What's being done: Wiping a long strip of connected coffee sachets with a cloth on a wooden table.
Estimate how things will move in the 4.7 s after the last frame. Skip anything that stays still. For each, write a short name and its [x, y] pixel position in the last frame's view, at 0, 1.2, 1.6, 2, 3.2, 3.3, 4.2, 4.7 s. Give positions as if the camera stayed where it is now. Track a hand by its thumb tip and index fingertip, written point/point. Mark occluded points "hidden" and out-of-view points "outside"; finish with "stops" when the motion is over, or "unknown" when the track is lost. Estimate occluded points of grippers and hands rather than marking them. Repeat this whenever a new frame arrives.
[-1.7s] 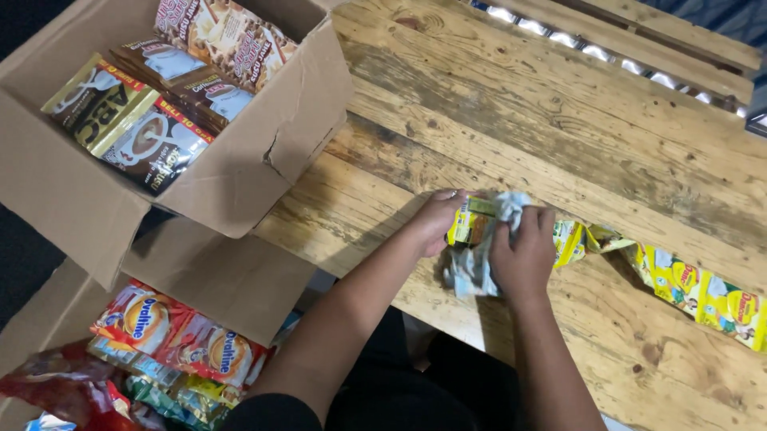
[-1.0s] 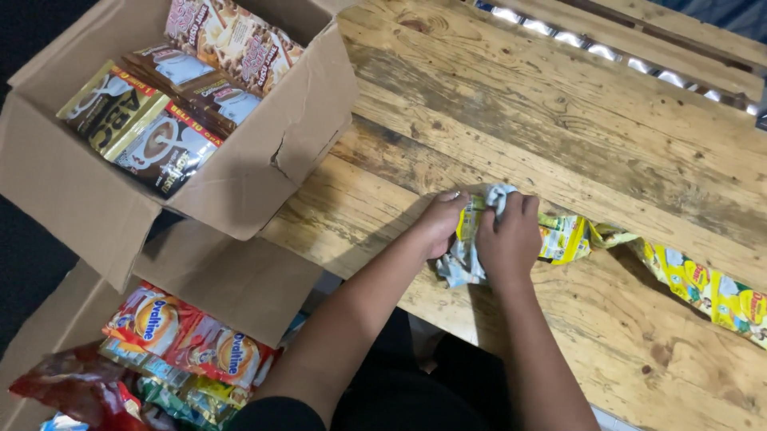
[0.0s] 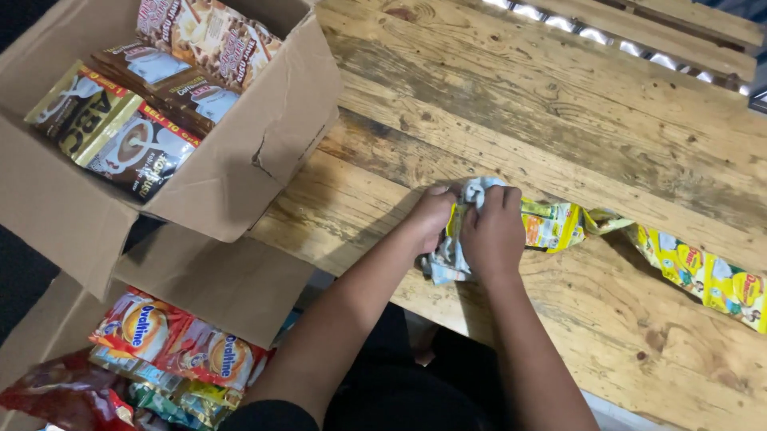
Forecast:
yellow sachet strip: [617, 224] [619, 223] [621, 226] [627, 223] [642, 241] [638, 242] [605, 231] [597, 196]
pale blue cloth: [458, 237] [455, 236] [459, 239] [477, 241] [494, 248] [504, 254] [483, 252] [496, 218]
left hand: [465, 189]/[473, 195] [459, 194]/[464, 194] [464, 188]/[472, 198] [461, 183]/[469, 194] [452, 182]/[459, 184] [446, 183]/[457, 185] [460, 207]/[465, 189] [459, 210]/[459, 188]
right hand: [473, 211]/[487, 203] [467, 206]/[482, 199] [478, 208]/[489, 205] [499, 213]/[511, 207] [511, 213]/[532, 205] [526, 216]/[542, 199] [489, 208]/[496, 201] [498, 179]/[497, 179]

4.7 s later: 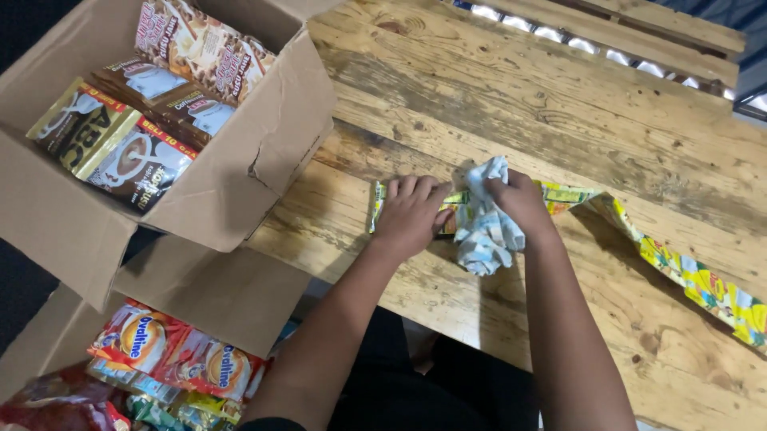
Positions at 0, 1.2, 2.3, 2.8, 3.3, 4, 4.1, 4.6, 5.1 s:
yellow sachet strip: [581, 195] [583, 237] [573, 239] stops
pale blue cloth: [485, 219] [478, 259] [457, 263] [453, 264] [457, 263] [463, 286] [462, 282] [469, 286] [477, 288]
left hand: [449, 212]/[448, 190] [453, 227]/[462, 205] [448, 228]/[449, 217] [437, 230]/[452, 202] [433, 227]/[441, 216] [432, 228]/[452, 205] [433, 228]/[452, 204] [447, 242]/[453, 204] [449, 241]/[456, 202]
right hand: [486, 180]/[485, 180] [493, 229]/[508, 220] [465, 233]/[477, 220] [452, 234]/[459, 221] [451, 231]/[457, 216] [452, 255]/[460, 243] [454, 248]/[462, 237] [463, 249]/[472, 241] [477, 254]/[489, 246]

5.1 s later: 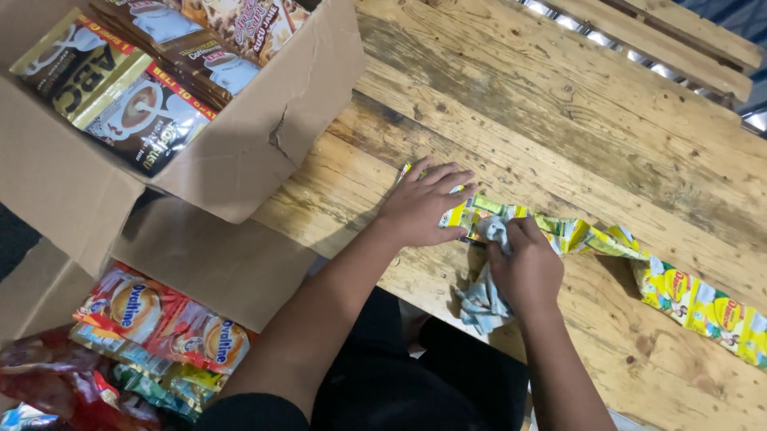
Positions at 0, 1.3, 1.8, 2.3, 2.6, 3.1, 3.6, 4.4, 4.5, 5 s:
yellow sachet strip: [592, 238] [589, 235] [586, 234] [590, 235] [591, 234] [593, 234] [598, 234] [607, 240] stops
pale blue cloth: [487, 280] [481, 276] [468, 278] [461, 271] [466, 253] [472, 249] [475, 249] [468, 269] [466, 270] [460, 271]
left hand: [466, 231]/[475, 191] [466, 232]/[471, 193] [458, 233]/[473, 192] [451, 233]/[468, 193] [457, 233]/[458, 204] [461, 232]/[463, 201] [469, 233]/[466, 197] [470, 236]/[474, 206] [470, 234]/[483, 199] [461, 232]/[484, 199]
right hand: [490, 246]/[503, 239] [488, 240]/[499, 232] [470, 240]/[481, 229] [465, 233]/[473, 225] [469, 219]/[478, 206] [480, 211]/[489, 204] [487, 215]/[500, 208] [478, 233]/[493, 226] [473, 237]/[488, 229] [468, 234]/[479, 225]

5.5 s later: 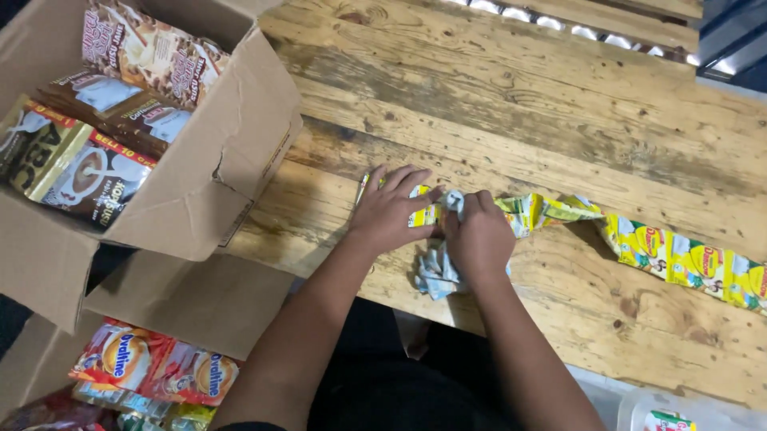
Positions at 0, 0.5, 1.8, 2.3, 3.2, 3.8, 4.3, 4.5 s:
yellow sachet strip: [556, 212] [556, 211] [541, 204] [529, 218] [524, 218] [523, 211] stops
pale blue cloth: [441, 253] [447, 276] [482, 269] [455, 260] [446, 274] [444, 274] [445, 253] [455, 259]
left hand: [435, 230]/[431, 202] [437, 231]/[440, 191] [445, 237]/[447, 193] [443, 239]/[440, 208] [436, 240]/[442, 198] [427, 236]/[436, 190] stops
right hand: [452, 219]/[465, 212] [450, 238]/[461, 228] [481, 228]/[492, 211] [459, 221]/[469, 204] [447, 235]/[455, 221] [438, 233]/[447, 225] [446, 216]/[457, 207] [458, 221]/[470, 211]

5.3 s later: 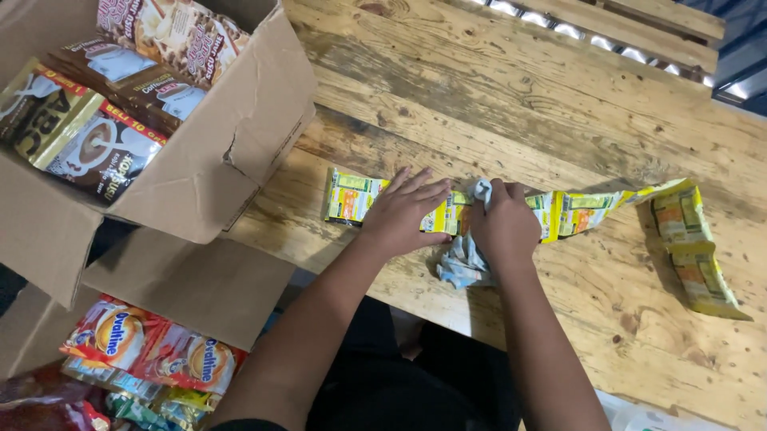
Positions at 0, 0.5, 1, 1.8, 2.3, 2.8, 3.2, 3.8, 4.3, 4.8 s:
yellow sachet strip: [548, 215] [548, 251] [543, 244] [535, 247] [537, 246] [539, 247] [539, 244] [535, 246] stops
pale blue cloth: [465, 245] [465, 284] [457, 263] [444, 279] [449, 280] [453, 276] [449, 266] [445, 273] [443, 285] [450, 292]
left hand: [450, 238]/[450, 191] [446, 250]/[456, 202] [445, 247]/[456, 201] [438, 244]/[450, 218] [441, 245]/[451, 208] [444, 247]/[454, 203] [446, 245]/[450, 208] [440, 243]/[451, 207] [426, 240]/[452, 203] [432, 245]/[451, 202]
right hand: [478, 203]/[489, 196] [477, 241]/[493, 232] [469, 227]/[484, 217] [451, 243]/[466, 234] [460, 239]/[475, 231] [464, 239]/[480, 230] [459, 228]/[474, 219] [454, 239]/[467, 225] [440, 250]/[451, 236] [443, 255]/[453, 246]

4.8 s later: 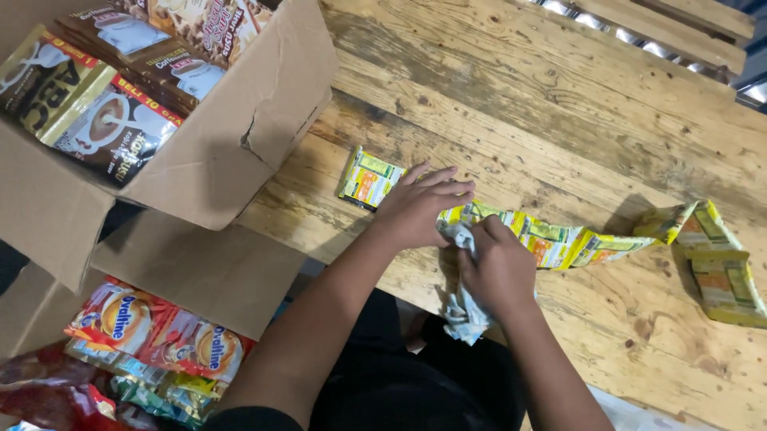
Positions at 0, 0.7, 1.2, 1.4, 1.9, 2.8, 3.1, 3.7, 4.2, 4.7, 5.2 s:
yellow sachet strip: [552, 244] [558, 241] [552, 243] [552, 242] [553, 242] [561, 241] [565, 235] [558, 231] [556, 225] stops
pale blue cloth: [464, 290] [471, 276] [450, 281] [451, 264] [471, 299] [476, 277] [473, 252] [456, 258] [453, 244] stops
left hand: [448, 241]/[471, 197] [460, 245]/[471, 197] [443, 236]/[471, 201] [446, 239]/[465, 207] [455, 246]/[473, 198] [465, 246]/[475, 199] [464, 237]/[469, 193] [462, 226]/[472, 194] [452, 228]/[460, 203] [459, 228]/[470, 190] [454, 225]/[466, 196]
right hand: [459, 252]/[469, 243] [482, 236]/[496, 230] [459, 242]/[471, 232] [462, 219]/[474, 215] [474, 259]/[487, 249] [485, 236]/[503, 231] [485, 214]/[501, 207] [467, 219]/[486, 211] [465, 203]/[483, 197] [472, 199]/[493, 193] [470, 200]/[488, 193]

